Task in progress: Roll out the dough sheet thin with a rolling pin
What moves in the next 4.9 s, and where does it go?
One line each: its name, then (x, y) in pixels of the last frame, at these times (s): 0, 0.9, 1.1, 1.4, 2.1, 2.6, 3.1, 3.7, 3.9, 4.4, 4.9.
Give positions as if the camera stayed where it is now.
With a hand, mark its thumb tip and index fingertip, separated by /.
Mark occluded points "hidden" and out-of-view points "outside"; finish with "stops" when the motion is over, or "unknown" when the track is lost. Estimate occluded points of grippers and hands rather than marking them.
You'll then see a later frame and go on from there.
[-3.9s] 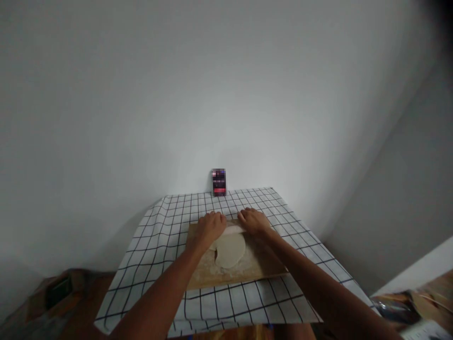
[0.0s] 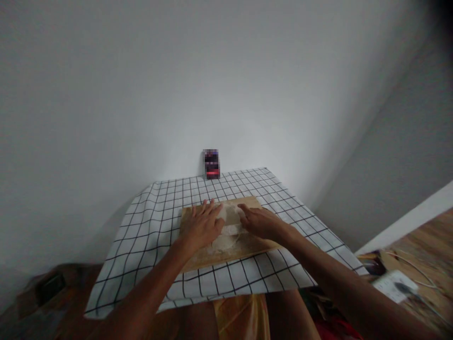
wooden rolling pin: (230, 230) (231, 244) (231, 244) (227, 231) (230, 239) (228, 229) (228, 228) (229, 228) (230, 234) (224, 236) (224, 236)
left hand: (220, 219)/(222, 207) (218, 235)/(223, 214) (217, 236)/(221, 216) (216, 218)/(216, 207) (219, 231)/(218, 213) (222, 218)/(215, 206) (223, 221)/(214, 207) (225, 219)/(217, 205) (227, 230)/(220, 211) (215, 243)/(218, 231) (199, 238)/(199, 224)
right hand: (241, 217)/(239, 208) (244, 239)/(235, 219) (243, 234)/(234, 219) (233, 210)/(228, 205) (239, 224)/(234, 214) (235, 211)/(227, 202) (231, 209)/(226, 204) (235, 212)/(229, 204) (240, 223)/(233, 213) (237, 239)/(235, 229) (248, 240)/(246, 234)

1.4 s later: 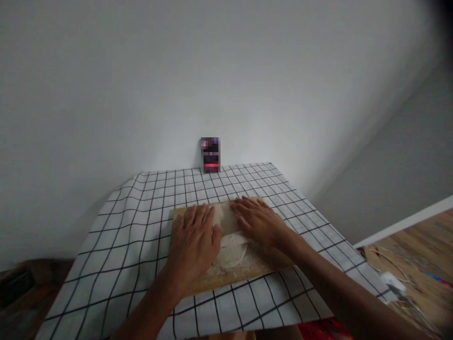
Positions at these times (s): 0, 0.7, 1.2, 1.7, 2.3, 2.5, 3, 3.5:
wooden rolling pin: (229, 241) (233, 253) (230, 238) (231, 237) (233, 237) (234, 247) (227, 248) (228, 252)
left hand: (216, 226)/(215, 209) (221, 244)/(219, 219) (224, 226)/(215, 208) (226, 230)/(214, 210) (228, 227)/(218, 208) (231, 243)/(222, 216) (215, 258)/(219, 242) (197, 258)/(195, 234)
right hand: (238, 215)/(230, 207) (246, 234)/(238, 219) (240, 217)/(230, 204) (235, 214)/(228, 206) (240, 217)/(232, 206) (247, 233)/(238, 218) (241, 252)/(240, 239) (258, 256)/(254, 247)

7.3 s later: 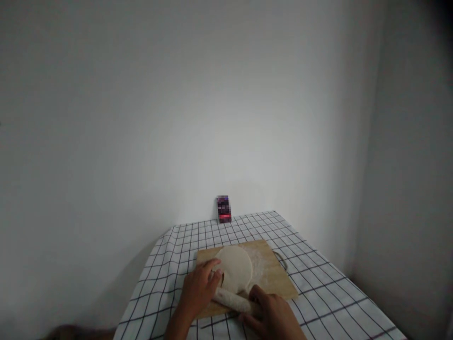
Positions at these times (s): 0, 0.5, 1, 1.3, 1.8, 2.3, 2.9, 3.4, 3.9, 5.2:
wooden rolling pin: (233, 301) (234, 303) (235, 303) (232, 293) (236, 264) (233, 261) (237, 275) (230, 258) (233, 265) (228, 252)
left hand: (217, 271)/(221, 263) (217, 270)/(220, 264) (218, 269)/(222, 264) (217, 265)/(222, 265) (228, 256)/(226, 250) (223, 249)/(222, 247) (230, 267)/(225, 255) (222, 242)/(220, 248) (225, 252)/(223, 245) (220, 234)/(217, 244)
right hand: (245, 323)/(246, 310) (246, 323)/(249, 312) (246, 322)/(249, 313) (248, 304)/(247, 299) (240, 238)/(241, 243) (237, 240)/(237, 246) (244, 273)/(237, 256) unknown

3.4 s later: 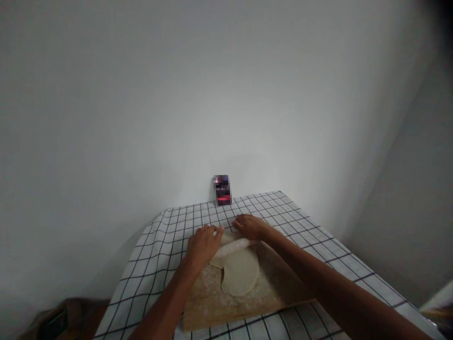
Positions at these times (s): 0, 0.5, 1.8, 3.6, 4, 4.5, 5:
wooden rolling pin: (230, 247) (234, 257) (228, 240) (250, 277) (250, 276) (278, 244) (274, 247)
flat dough sheet: (237, 265) (237, 265) (237, 265) (228, 266) (211, 277) (234, 267) (236, 256)
left hand: (221, 230)/(219, 235) (224, 243)/(222, 233) (219, 220)/(214, 230) (250, 246)/(237, 249) (226, 271)/(223, 260) (226, 245)/(221, 246) (223, 255)/(217, 263)

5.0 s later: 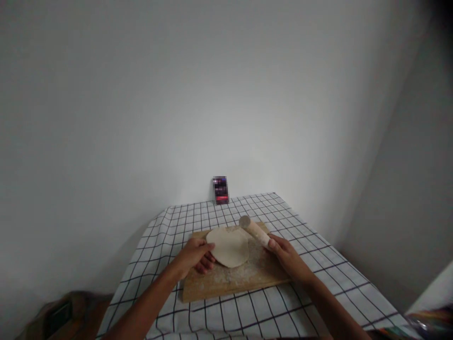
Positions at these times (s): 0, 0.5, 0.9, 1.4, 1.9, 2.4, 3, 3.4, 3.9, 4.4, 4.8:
wooden rolling pin: (260, 236) (232, 241) (233, 252) (236, 256) (238, 263) (226, 242) (235, 252) (234, 264) (233, 260) (232, 249) (237, 251)
left hand: (218, 244)/(213, 252) (200, 223)/(196, 239) (224, 241)/(223, 230) (228, 246)/(224, 237) (232, 262)/(227, 244) (219, 227)/(216, 231) (229, 242)/(220, 235) (231, 268)/(226, 248) (225, 250)/(225, 240) (228, 227)/(228, 224) (227, 238)/(223, 230)
right hand: (265, 239)/(270, 253) (245, 242)/(261, 252) (239, 240)/(243, 242) (245, 246)/(243, 238) (247, 251)/(243, 244) (227, 216)/(230, 223) (240, 234)/(237, 232) (245, 259)/(243, 250) (245, 256)/(242, 254) (252, 239)/(248, 237) (250, 238)/(247, 241)

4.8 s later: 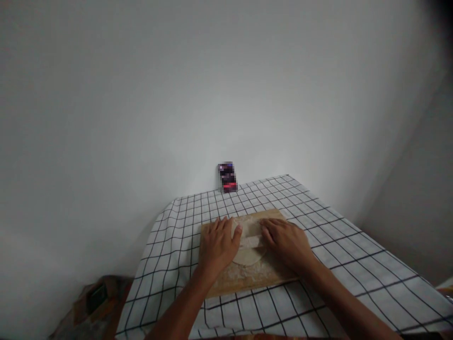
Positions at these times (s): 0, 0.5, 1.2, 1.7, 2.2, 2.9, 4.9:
wooden rolling pin: (250, 242) (253, 254) (231, 232) (237, 235) (243, 244) (233, 229) (238, 228)
left hand: (239, 229)/(234, 220) (254, 277)/(244, 243) (223, 224)/(224, 221) (229, 225)/(227, 222) (237, 243)/(231, 231) (219, 219)/(217, 222) (229, 217)/(226, 214)
right hand: (264, 228)/(261, 230) (262, 232)/(257, 230) (232, 206)/(235, 211) (245, 214)/(244, 217) (249, 232)/(243, 226) (233, 211)/(235, 206) (249, 214)/(250, 218)

